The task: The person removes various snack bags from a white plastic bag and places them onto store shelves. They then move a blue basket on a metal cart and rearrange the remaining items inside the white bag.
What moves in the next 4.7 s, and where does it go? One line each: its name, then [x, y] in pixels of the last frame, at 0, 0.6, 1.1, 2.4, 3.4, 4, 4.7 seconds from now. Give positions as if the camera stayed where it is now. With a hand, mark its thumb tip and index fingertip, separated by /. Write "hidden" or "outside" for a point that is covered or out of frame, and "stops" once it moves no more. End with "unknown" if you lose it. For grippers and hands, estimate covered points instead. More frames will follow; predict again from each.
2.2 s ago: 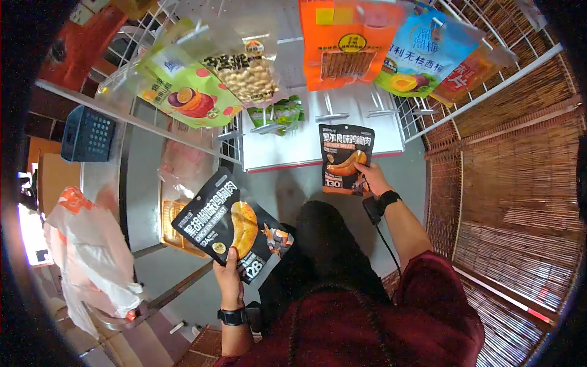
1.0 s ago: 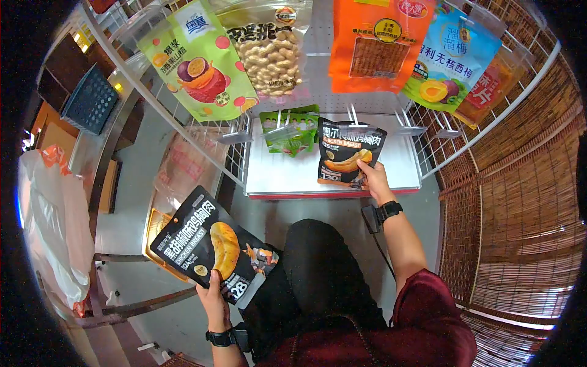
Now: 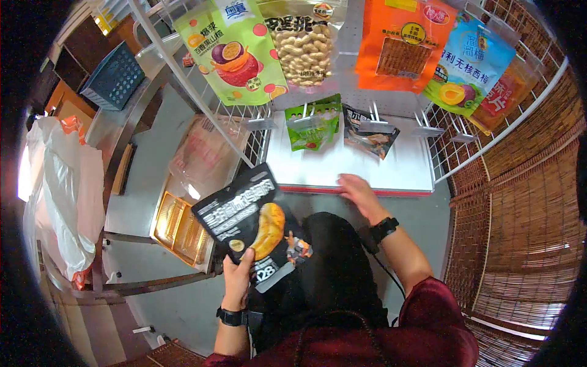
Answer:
black pepper chicken breast pouch: [256, 227] [337, 189] [367, 168] [368, 154] [361, 142] stops
left hand: [251, 250]/[250, 243] [270, 248]/[273, 234] [256, 247]/[263, 240] unknown
right hand: [343, 185]/[341, 178] [353, 190]/[350, 182] [381, 171]/[379, 166] [379, 157]/[377, 154] [386, 203]/[386, 204] [235, 232]/[240, 224] [70, 218]/[79, 195]

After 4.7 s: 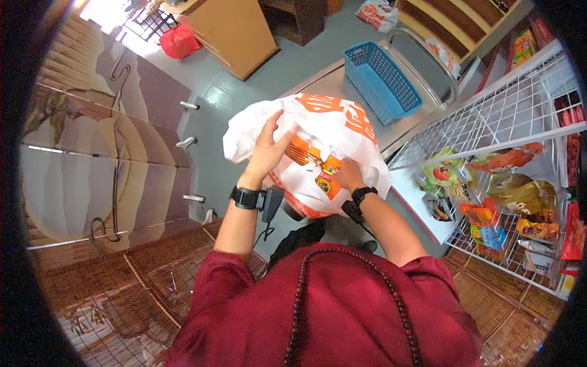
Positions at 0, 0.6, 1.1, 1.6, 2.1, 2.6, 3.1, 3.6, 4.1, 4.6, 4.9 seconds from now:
white plastic bag with orange print: [310, 151] [308, 150] [297, 147] [282, 133] stops
orange spicy stick packet: hidden hidden hidden hidden [361, 120] [453, 227] [463, 257] [463, 256] [428, 266] [428, 257] [442, 243]
left hand: [293, 131]/[281, 111] [276, 138]/[267, 119] [265, 137]/[258, 116] [315, 165]/[318, 139] [336, 162]/[332, 125] [423, 235]/[422, 207] [418, 281]/[418, 249] [426, 280]/[425, 255] [382, 277]/[387, 255] [397, 278]/[396, 256] [419, 254]/[417, 234]
right hand: [331, 175]/[343, 163] [327, 166]/[331, 163] [310, 165]/[299, 156] [346, 168]/[329, 155] [432, 218]/[488, 203] [449, 269]/[457, 258] [468, 291]/[474, 275] [458, 288]/[461, 270] [435, 301]/[446, 278] [429, 279]/[436, 264] [438, 271]/[444, 257]

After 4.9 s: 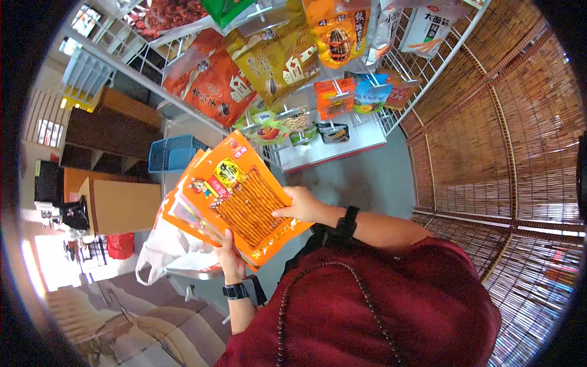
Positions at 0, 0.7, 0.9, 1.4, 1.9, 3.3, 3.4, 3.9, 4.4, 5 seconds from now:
orange spicy stick packet: [246, 199] [351, 170] [362, 165] [333, 160] [352, 146] [360, 133] [360, 133] [359, 134] [359, 133] [357, 128]
left hand: [228, 231]/[222, 219] [324, 191]/[321, 185] [338, 184]/[337, 183] [319, 176]/[314, 171] [313, 169]/[305, 165] [309, 173]/[304, 170] stops
right hand: [275, 214]/[274, 198] [362, 187]/[358, 176] [370, 178]/[368, 172] [345, 172]/[344, 166] [360, 151]/[358, 146] [367, 139]/[367, 134] [367, 139]/[367, 134] [366, 139]/[366, 135] [367, 139]/[367, 135] [365, 134]/[365, 131]

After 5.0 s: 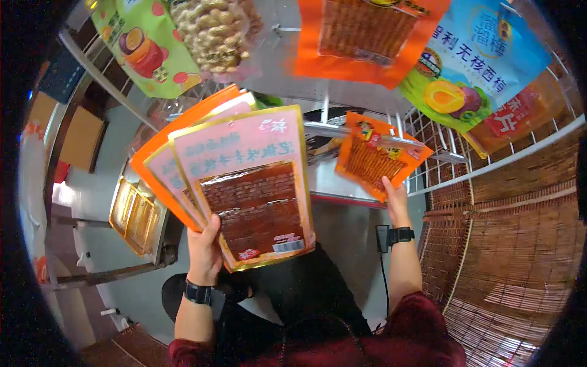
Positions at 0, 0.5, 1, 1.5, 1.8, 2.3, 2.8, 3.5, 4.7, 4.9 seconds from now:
orange spicy stick packet: [379, 156] [368, 142] stops
red snack packet with pink back: [174, 177] [189, 178] [210, 189] [224, 189] [245, 161] [225, 192] [262, 204] [325, 194] [265, 217] [259, 212]
red snack packet with pink back: [248, 190] [256, 191] [274, 190] [284, 188] [319, 163] [208, 237] [234, 253] [255, 208] [206, 241] [208, 264]
orange spicy stick packet: [154, 174] [169, 181] [186, 190] [195, 188] [206, 186] [223, 203] [243, 194] [236, 187] [188, 198] [176, 215]
left hand: [216, 218]/[208, 200] [225, 214]/[219, 197] [214, 210]/[218, 199] [218, 209]/[219, 196] [201, 203]/[202, 191] [213, 221]/[219, 212] [222, 236]/[225, 222] [230, 212]/[236, 195] [206, 245]/[200, 224] [195, 254]/[188, 234]
right hand: [384, 178]/[385, 171] [317, 210]/[317, 196] [306, 206]/[307, 194] [317, 201]/[317, 194] [343, 193]/[348, 181] [266, 244]/[252, 229] [303, 229]/[308, 188] [348, 222]/[358, 204] [302, 242]/[300, 216] [304, 225]/[308, 207]

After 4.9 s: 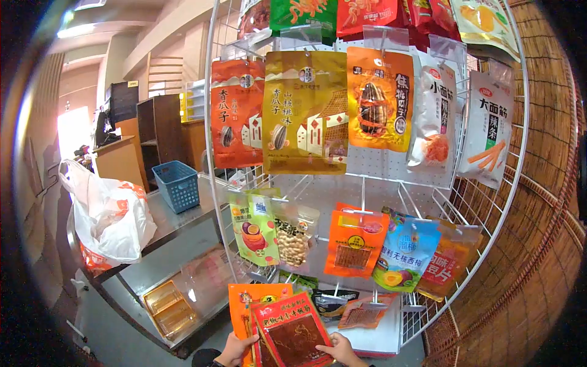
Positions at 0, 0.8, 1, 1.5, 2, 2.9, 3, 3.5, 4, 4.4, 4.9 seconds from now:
red snack packet with pink back: [293, 334] [331, 322] [365, 322] [388, 334] [392, 314] [391, 308] [392, 308] [391, 309] [391, 302] stops
red snack packet with pink back: [260, 345] [285, 342] [302, 341] [307, 341] [305, 342] [302, 343] [302, 342] [304, 342] [305, 341] [308, 341] [372, 333]
orange spicy stick packet: [254, 317] [266, 310] [276, 315] [289, 319] [289, 319] [288, 321] [287, 321] [289, 321] [286, 324] [283, 325] [292, 331]
left hand: [257, 337]/[255, 328] [265, 332]/[265, 321] [279, 335]/[277, 326] [289, 333]/[288, 327] unknown
right hand: [318, 345]/[322, 336] [357, 329]/[360, 321] [381, 336]/[382, 329] [395, 356]/[400, 350] [399, 340]/[405, 334] [400, 334]/[406, 329] [400, 333]/[407, 329] [401, 330]/[406, 327] [351, 346]/[351, 345] [325, 354]/[328, 348] [383, 345]/[389, 336]

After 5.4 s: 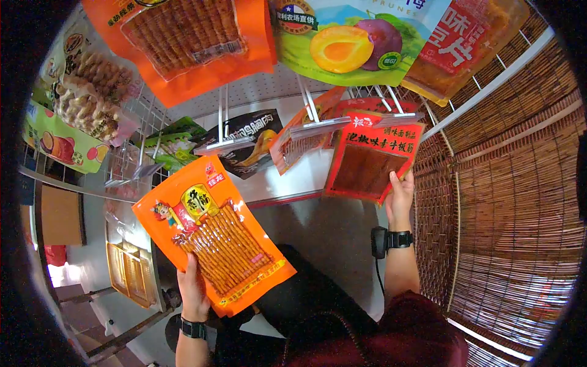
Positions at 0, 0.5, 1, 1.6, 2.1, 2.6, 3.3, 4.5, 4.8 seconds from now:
red snack packet with pink back: [374, 157] [376, 145] [374, 147] [371, 145] [374, 152] [370, 144] [385, 116] stops
orange spicy stick packet: [215, 236] [215, 237] [213, 237] [213, 237] [213, 237] [211, 239] [222, 242] [306, 174] [322, 161]
orange spicy stick packet: hidden hidden hidden hidden hidden hidden [167, 235] [203, 239] [202, 239]
right hand: [392, 173]/[400, 160] [396, 163]/[402, 151] [393, 160]/[399, 149] [395, 158]/[398, 148] [396, 161]/[401, 150] [393, 150]/[394, 143] [262, 252]/[256, 238] unknown

